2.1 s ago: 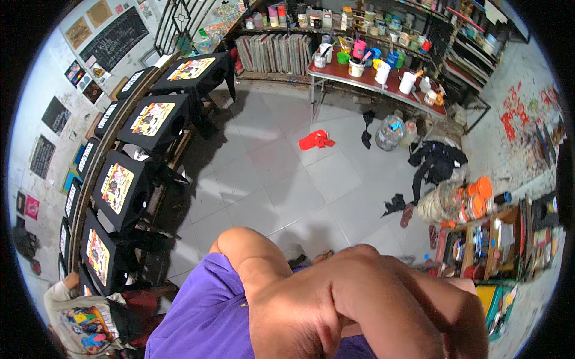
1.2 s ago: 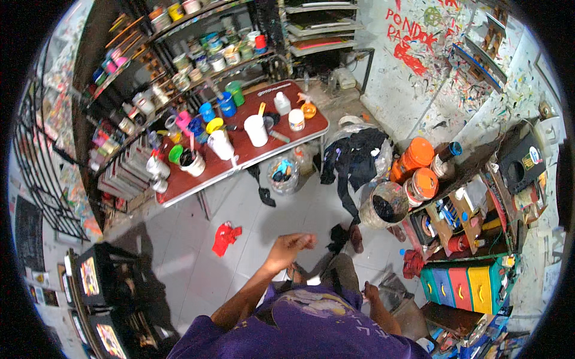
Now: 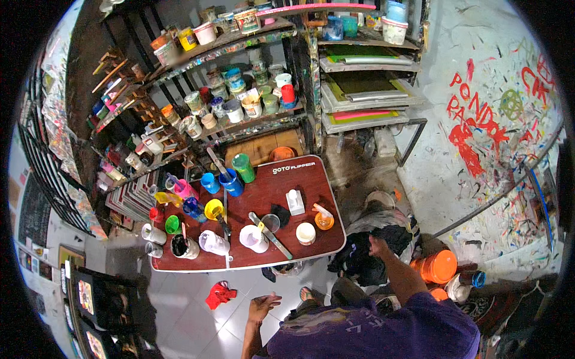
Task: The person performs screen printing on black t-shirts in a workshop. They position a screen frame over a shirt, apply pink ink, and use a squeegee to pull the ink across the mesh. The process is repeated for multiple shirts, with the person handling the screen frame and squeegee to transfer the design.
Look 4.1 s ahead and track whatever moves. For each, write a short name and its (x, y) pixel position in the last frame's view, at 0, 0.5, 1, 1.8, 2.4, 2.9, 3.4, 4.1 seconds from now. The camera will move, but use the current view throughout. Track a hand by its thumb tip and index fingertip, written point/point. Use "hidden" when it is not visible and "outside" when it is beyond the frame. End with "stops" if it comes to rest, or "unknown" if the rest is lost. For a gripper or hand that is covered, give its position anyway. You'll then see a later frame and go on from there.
aluminium screen frame with pink ink: (368, 117) (368, 117) (368, 117) (383, 151) (394, 174) (405, 242) (358, 202) (122, 248)
left hand: (273, 293)/(278, 300) (301, 282)/(312, 293) (305, 232)/(304, 245) (342, 159)/(337, 176) (349, 194)/(343, 211) (350, 261)/(347, 274) (280, 305)/(294, 306) outside
right hand: (365, 244)/(368, 240) (372, 132)/(364, 136) (372, 123)/(368, 125) (415, 199)/(411, 199) (419, 238)/(419, 232) (423, 311)/(406, 307) (421, 294)/(406, 278) (335, 130)/(323, 123)

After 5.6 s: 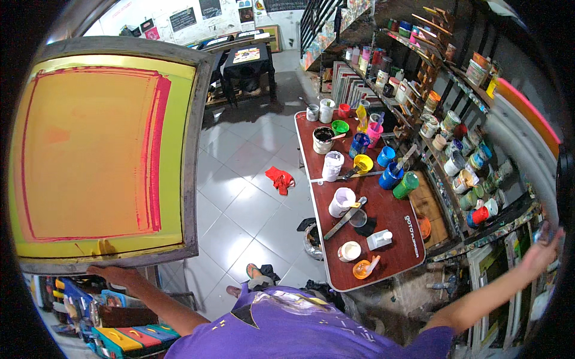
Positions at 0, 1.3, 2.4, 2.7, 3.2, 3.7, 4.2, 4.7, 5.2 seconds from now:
aluminium screen frame with pink ink: (103, 157) (133, 168) (130, 148) (116, 149) (103, 155) (90, 160) (84, 167) (71, 172) (67, 166)
metal squeegee with pink-inked orange blade: (532, 148) (203, 124) (174, 113) (152, 111) (132, 120) (115, 132) (102, 143) (88, 150) (84, 149)
left hand: (86, 271)/(92, 254) (103, 230)/(115, 227) (107, 205)/(116, 209) (101, 206)/(106, 209) (90, 206)/(96, 210) (81, 195)/(85, 199) (78, 197)/(82, 204) (63, 198)/(67, 205) (57, 189)/(60, 194)
right hand: (548, 228)/(548, 221) (205, 100)/(195, 114) (174, 102)/(172, 114) (150, 101)/(150, 111) (130, 110)/(130, 120) (111, 123)/(108, 132) (97, 136)/(96, 144) (85, 144)/(84, 150) (82, 143)/(81, 148)

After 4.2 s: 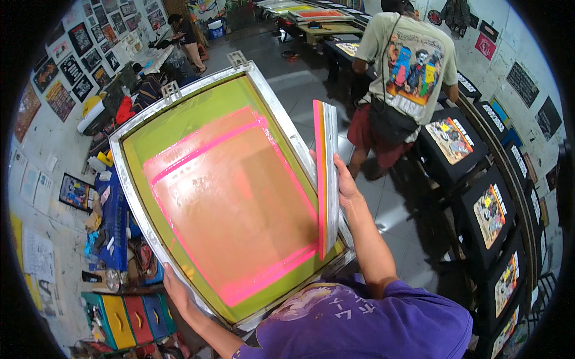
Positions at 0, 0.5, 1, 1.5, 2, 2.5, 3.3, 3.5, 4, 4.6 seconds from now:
aluminium screen frame with pink ink: (229, 197) (216, 117) (236, 70) (255, 52) (273, 35) (313, 33) (339, 37) (338, 37) (339, 39) (339, 49)
metal squeegee with pink-inked orange blade: (326, 180) (294, 115) (295, 83) (299, 61) (311, 47) (336, 47) (352, 45) (351, 43) stops
left hand: (164, 262)/(172, 257) (152, 166)/(159, 171) (179, 92)/(183, 100) (206, 65)/(206, 74) (234, 39)/(235, 46) (284, 27)/(283, 30) (322, 30)/(322, 32) stops
right hand: (334, 154)/(314, 154) (299, 94)/(285, 97) (302, 65)/(292, 68) (306, 47)/(298, 51) (315, 35)/(311, 39) (341, 36)/(339, 42) (354, 34)/(354, 43) (353, 33)/(354, 42) (354, 33)/(355, 42) (353, 28)/(355, 38)

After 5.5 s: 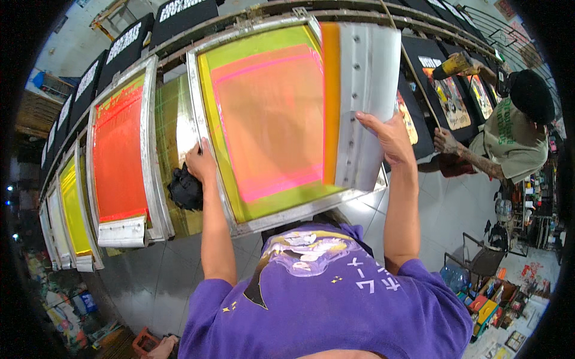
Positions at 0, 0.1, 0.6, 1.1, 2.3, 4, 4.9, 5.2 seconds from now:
aluminium screen frame with pink ink: (274, 124) (277, 125) (281, 124) (281, 123) (282, 117) stops
metal squeegee with pink-inked orange blade: (359, 106) (345, 98) (309, 202) stops
left hand: (203, 139)/(198, 143) (202, 139)/(198, 142) (191, 145)/(197, 147) (193, 143)/(196, 150) (192, 146)/(191, 148) (185, 147)/(190, 150) (181, 153)/(178, 149) (181, 154)/(178, 150)
right hand: (361, 116)/(363, 105) (352, 129)/(356, 109) (310, 210)/(295, 197) (305, 216)/(294, 200) (362, 126)/(364, 120) stops

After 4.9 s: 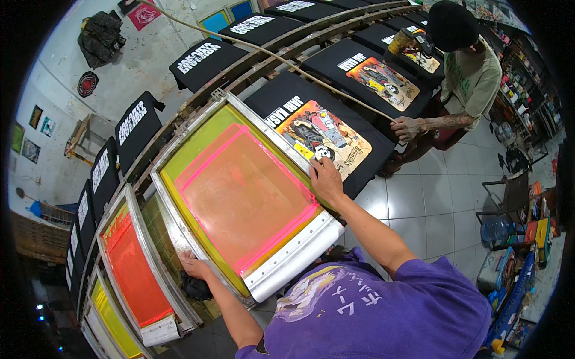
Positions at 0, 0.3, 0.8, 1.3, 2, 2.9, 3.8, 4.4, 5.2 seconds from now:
left hand: (182, 256)/(179, 253) (182, 257)/(180, 255) (177, 259)/(186, 251) stops
right hand: (312, 169)/(313, 163) (312, 168)/(313, 163) (312, 169)/(313, 162) (312, 169)/(313, 162) (312, 168)/(312, 162) (312, 169)/(313, 163) (312, 168)/(313, 164) (306, 166)/(317, 144) (301, 167)/(313, 144)

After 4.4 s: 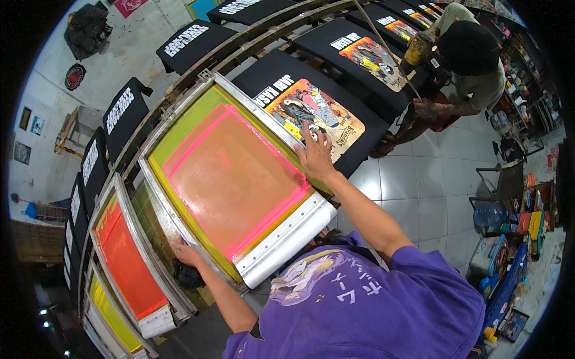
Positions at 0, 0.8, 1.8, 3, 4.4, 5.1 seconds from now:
right hand: (296, 146)/(308, 123) (291, 148)/(303, 124) (293, 148)/(303, 124) (292, 148)/(302, 127) (292, 148)/(301, 130) (295, 148)/(300, 139)

